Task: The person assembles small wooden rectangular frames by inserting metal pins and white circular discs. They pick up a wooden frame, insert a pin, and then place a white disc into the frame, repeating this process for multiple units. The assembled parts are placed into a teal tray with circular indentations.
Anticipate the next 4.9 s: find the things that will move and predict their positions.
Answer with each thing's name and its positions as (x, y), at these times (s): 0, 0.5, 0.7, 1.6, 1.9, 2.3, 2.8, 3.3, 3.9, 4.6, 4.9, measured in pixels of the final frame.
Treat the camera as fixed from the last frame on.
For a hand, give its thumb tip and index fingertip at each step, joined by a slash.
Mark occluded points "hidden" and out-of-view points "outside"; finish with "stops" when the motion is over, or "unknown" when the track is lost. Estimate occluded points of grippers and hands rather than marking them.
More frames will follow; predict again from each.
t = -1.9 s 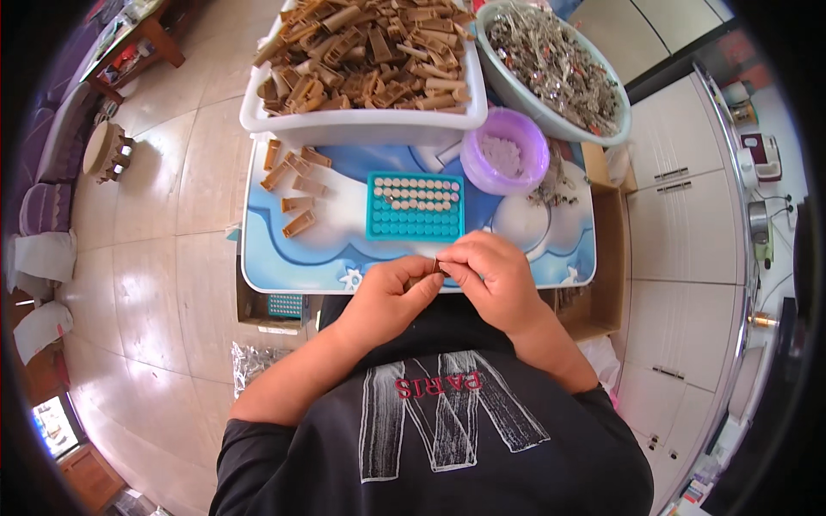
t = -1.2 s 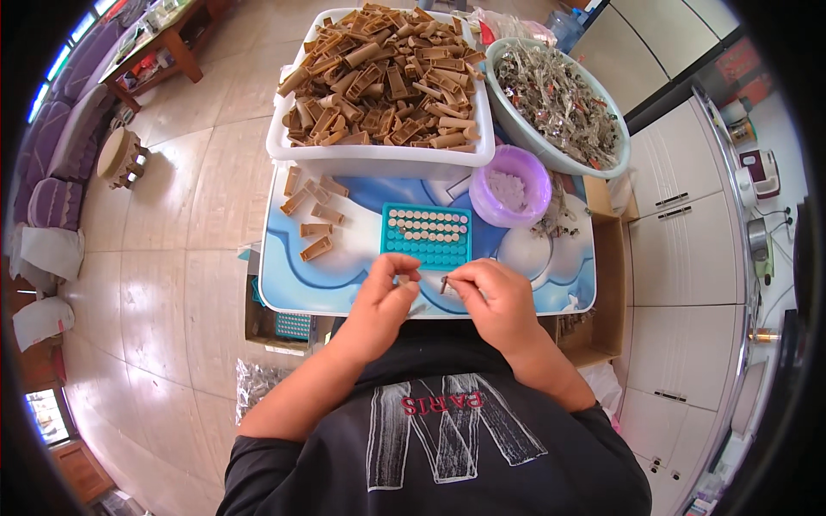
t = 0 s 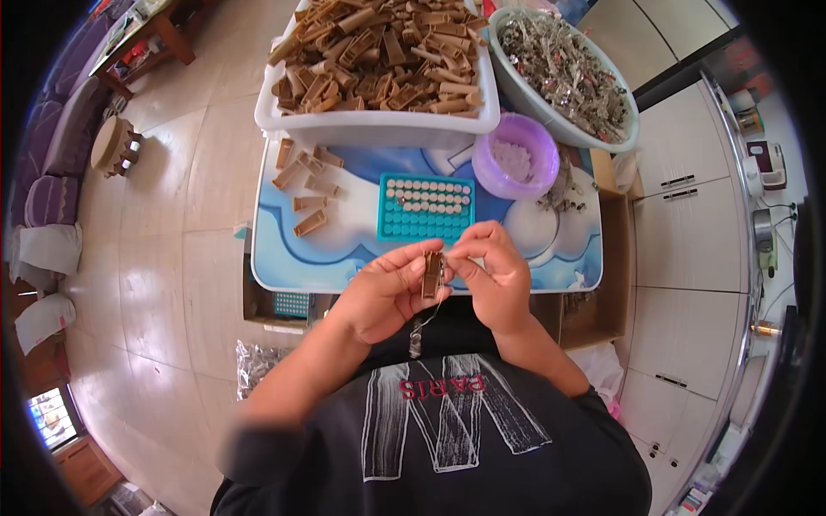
brown plastic half shell: (431, 275) (435, 280) (434, 280) (411, 253) (401, 247) (407, 251) (405, 259) (414, 270) (410, 264) stops
LED light module with wire: (425, 316) (412, 313) (412, 317) (414, 260) (422, 274) (420, 291) (411, 293) (417, 308) (410, 303) stops
silver button cell battery: hidden hidden hidden hidden hidden hidden hidden hidden (457, 216) (415, 253) (415, 252)
silver button cell battery: hidden hidden hidden hidden hidden hidden hidden hidden (450, 212) (448, 210) (435, 232)
left hand: (417, 262)/(437, 247) (420, 264)/(441, 247) (419, 262)/(441, 247) (404, 243)/(406, 229) (391, 238)/(396, 222) (394, 240)/(403, 229) (398, 247)/(407, 233) (406, 255)/(416, 243) (400, 245)/(414, 240) stops
right hand: (446, 265)/(451, 259) (443, 260)/(447, 253) (443, 262)/(446, 256) (407, 295)/(433, 268) (426, 283)/(440, 268) (428, 289)/(420, 270) (419, 293)/(414, 272) (431, 267)/(429, 257) (460, 221)/(463, 216) (457, 217)/(458, 210) (440, 236)/(446, 230)

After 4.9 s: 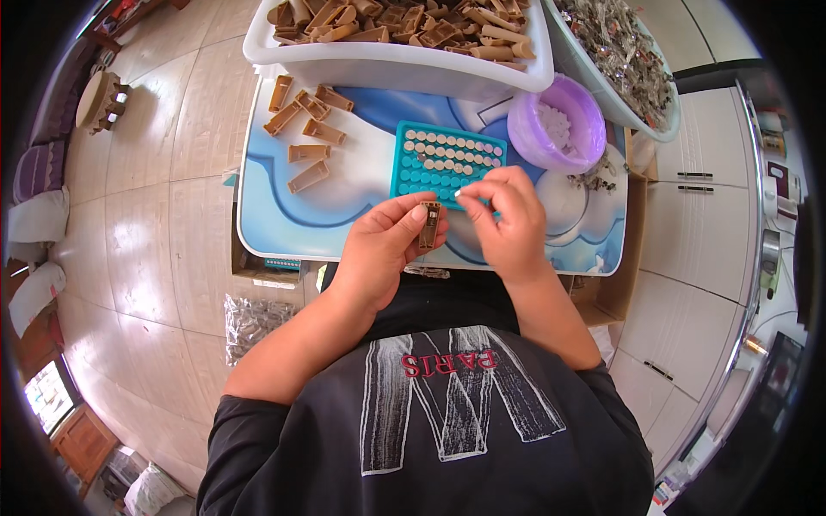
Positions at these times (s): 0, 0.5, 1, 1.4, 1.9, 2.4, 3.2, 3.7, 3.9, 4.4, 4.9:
brown plastic half shell: (429, 226) (429, 226) (428, 226) (426, 229) (396, 232) (378, 226) (443, 244) (439, 240) (440, 240) (458, 230) (485, 244)
LED light module with wire: (427, 271) (428, 271) (428, 271) (428, 272) (406, 278) (397, 274) (434, 293) (445, 291) (446, 289) (446, 292) (453, 286)
brown plastic half shell: (325, 133) (325, 133) (325, 133) (325, 133) (325, 133) (335, 127) (469, 245) (455, 242) (454, 242) (466, 230) (486, 240)
silver button cell battery: (458, 193) (433, 212) (432, 212) hidden hidden hidden hidden hidden hidden hidden hidden
silver button cell battery: (467, 169) (467, 169) (439, 205) (429, 211) hidden hidden hidden hidden hidden hidden hidden
left hand: (419, 205)/(432, 198) (419, 203)/(433, 197) (419, 204)/(433, 198) (418, 205)/(432, 199) (392, 208)/(409, 202) (370, 201)/(384, 197) (444, 216)/(453, 211) (429, 205)/(461, 206) (427, 205)/(463, 205) (466, 238)/(466, 200) (473, 261)/(465, 239)
right hand: (465, 199)/(472, 193) (462, 196)/(466, 184) (448, 208)/(459, 204) (436, 216)/(445, 211) (422, 195)/(418, 181) (360, 130)/(361, 119) (462, 274)/(479, 239) (441, 275)/(468, 234) (440, 274)/(466, 233) (464, 266)/(487, 208) (506, 248)/(497, 221)

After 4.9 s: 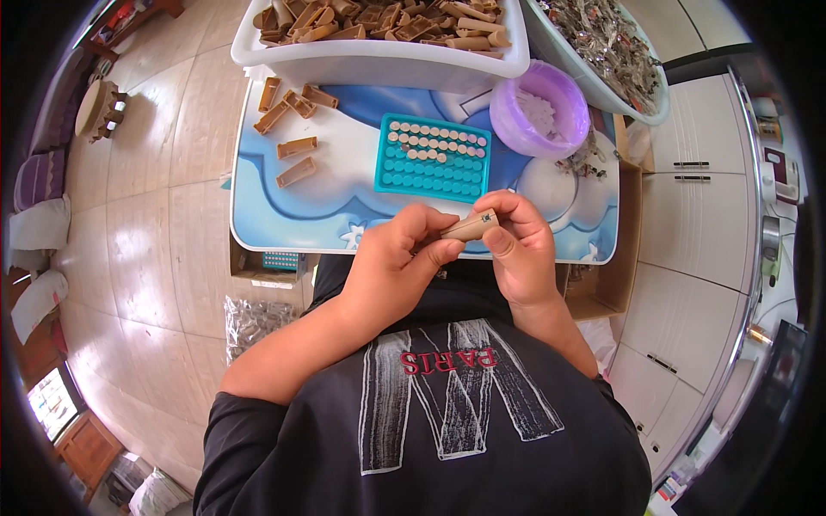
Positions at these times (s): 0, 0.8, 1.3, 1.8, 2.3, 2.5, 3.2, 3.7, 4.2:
brown plastic half shell: (470, 230) (456, 227) (438, 230) (440, 223) (437, 226) (438, 226) (441, 232) stops
brown plastic half shell: (470, 224) (465, 222) (445, 223) (445, 221) (443, 223) (443, 224) (447, 230) stops
small clear plastic tab: hidden hidden (548, 108) (511, 155) (460, 219) (458, 222) (462, 225) (457, 226) (455, 229)
left hand: (458, 247)/(451, 226) (452, 222)/(466, 208) (437, 210)/(455, 203) (432, 202)/(454, 206) (430, 204)/(454, 207) (431, 203)/(446, 212) (437, 209)/(451, 229) (435, 210)/(456, 220) (433, 210)/(454, 220)
right hand: (490, 232)/(481, 206) (539, 114)/(534, 108) (548, 98)/(544, 97) (545, 150)/(539, 132) (471, 229)/(482, 221) (469, 232)/(477, 224) (470, 234)/(476, 227) (466, 235)/(473, 227) (463, 235)/(470, 227)

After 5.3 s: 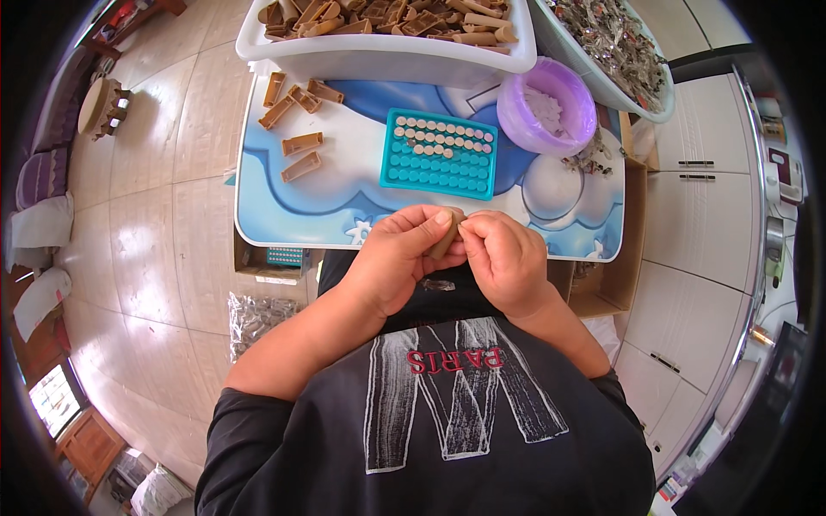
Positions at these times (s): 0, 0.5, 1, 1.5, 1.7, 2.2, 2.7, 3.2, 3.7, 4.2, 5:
brown plastic half shell: (444, 233) (507, 237) (652, 259) hidden hidden hidden hidden hidden hidden hidden hidden
LED light module with wire: (439, 284) (443, 271) (626, 243) hidden hidden hidden hidden hidden hidden hidden hidden
brown plastic half shell: (448, 231) (507, 233) (652, 257) hidden hidden hidden hidden hidden hidden hidden hidden
small clear plastic tab: hidden (531, 239) (659, 269) hidden hidden hidden hidden hidden hidden hidden hidden
LED light module with wire: hidden hidden hidden hidden hidden hidden (639, 197) (528, 288) (487, 233) (486, 223) (458, 260)
brown plastic half shell: (303, 98) (303, 98) hidden hidden hidden hidden (371, 111) (368, 116) (368, 116) (368, 116) (377, 127)
left hand: (442, 210)/(456, 224) (352, 140)/(329, 111) (355, 130)/(350, 103) (350, 111)/(351, 95) (346, 113)/(350, 100) (342, 104)/(346, 91) (354, 119)/(351, 107) (472, 207)/(485, 181) (476, 221)/(487, 236) (479, 232)/(482, 236) (363, 149)/(371, 125)
right hand: (465, 231)/(474, 224) (542, 223)/(519, 213) (668, 263)/(658, 258) (631, 246)/(641, 240) (632, 191)/(640, 180) (650, 170)/(652, 165) (646, 202)/(648, 193) (583, 242)/(580, 225) (504, 236)/(509, 225) (500, 224)/(508, 221) (483, 231)/(491, 230)

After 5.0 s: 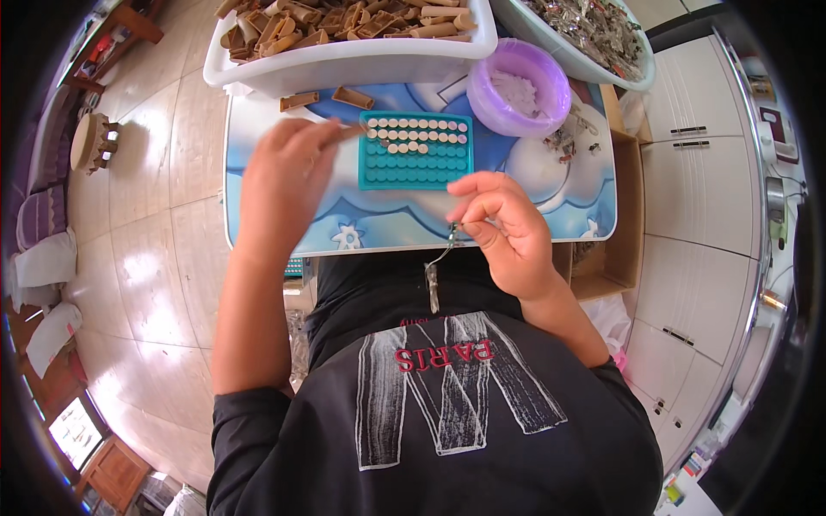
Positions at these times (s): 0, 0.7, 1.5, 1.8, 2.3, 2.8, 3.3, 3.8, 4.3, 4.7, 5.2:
LED light module with wire: (440, 255) (417, 261) (414, 264) (409, 266) (404, 203) (418, 262) (409, 268) (398, 256) stops
brown plastic half shell: (346, 133) (417, 219) (424, 225) (420, 228) (402, 202) (402, 203) (404, 205) (393, 216) (389, 207) stops
silver button cell battery: hidden (421, 148) (421, 148) (421, 148) (421, 148) (421, 148) (421, 148) (421, 148) (423, 144) (391, 192) (390, 196)
left hand: (336, 156)/(341, 132) (399, 202)/(419, 186) (413, 205)/(434, 190) (413, 207)/(432, 196) (390, 187)/(394, 180) (385, 186)/(385, 177) (387, 191)/(392, 182) (380, 197)/(388, 190) (376, 189)/(389, 178) stops
right hand: (463, 223)/(471, 221) (445, 216)/(448, 212) (441, 203)/(447, 201) (435, 209)/(444, 207) (402, 247)/(426, 210) (425, 235)/(435, 215) (425, 238)/(419, 226) (412, 234)/(406, 216) (433, 152)/(434, 143) (404, 197)/(412, 189) (407, 198)/(408, 189)

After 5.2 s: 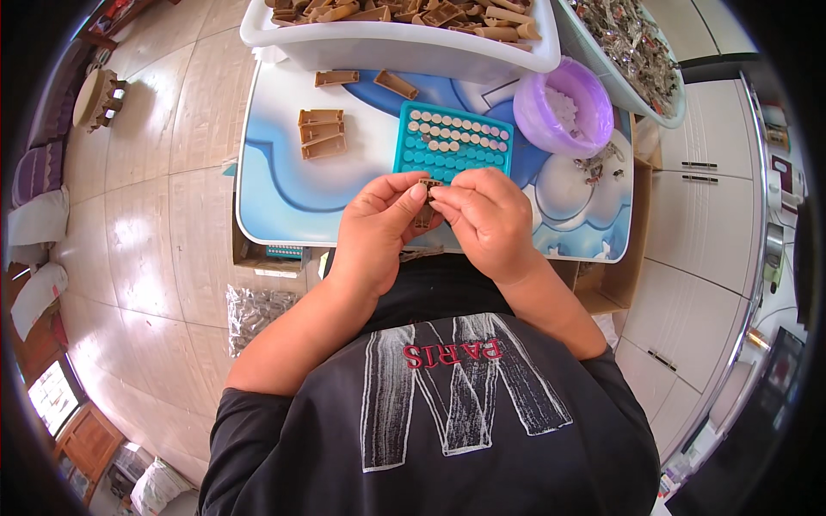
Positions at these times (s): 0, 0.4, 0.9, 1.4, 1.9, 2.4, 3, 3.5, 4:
LED light module with wire: (421, 253) (421, 252) (421, 253) (421, 253) (422, 253) (417, 259) (416, 261) (433, 272) (443, 269)
brown plastic half shell: (425, 206) (426, 204) (424, 206) (426, 203) (423, 206) (414, 210) (414, 211) (440, 224) (447, 222)
brown plastic half shell: (323, 146) (323, 146) (323, 146) (323, 146) (323, 146) (323, 146) (355, 131) (540, 223) (538, 219)
silver button cell battery: (430, 195) (430, 194) (430, 195) (429, 197) hidden hidden hidden hidden (452, 218)
silver button cell battery: (454, 146) (454, 146) (429, 188) (430, 191) hidden hidden hidden hidden (453, 212)
silver button cell battery: (444, 146) (444, 146) (444, 146) (445, 148) (428, 188) hidden hidden hidden (454, 206)
left hand: (416, 184)/(425, 178) (415, 182)/(425, 178) (414, 182)/(425, 178) (413, 181)/(424, 178) (414, 183)/(425, 177) (411, 188)/(419, 184) (409, 187)/(422, 189) (437, 199)/(452, 191) (441, 200)/(454, 189)
right hand: (443, 199)/(447, 190) (464, 152)/(467, 144) (438, 195)/(444, 187) (454, 153)/(458, 148) (435, 191)/(446, 187) (435, 183)/(435, 172) (394, 140)/(388, 125) (536, 212)/(536, 187) (530, 236)/(543, 194)

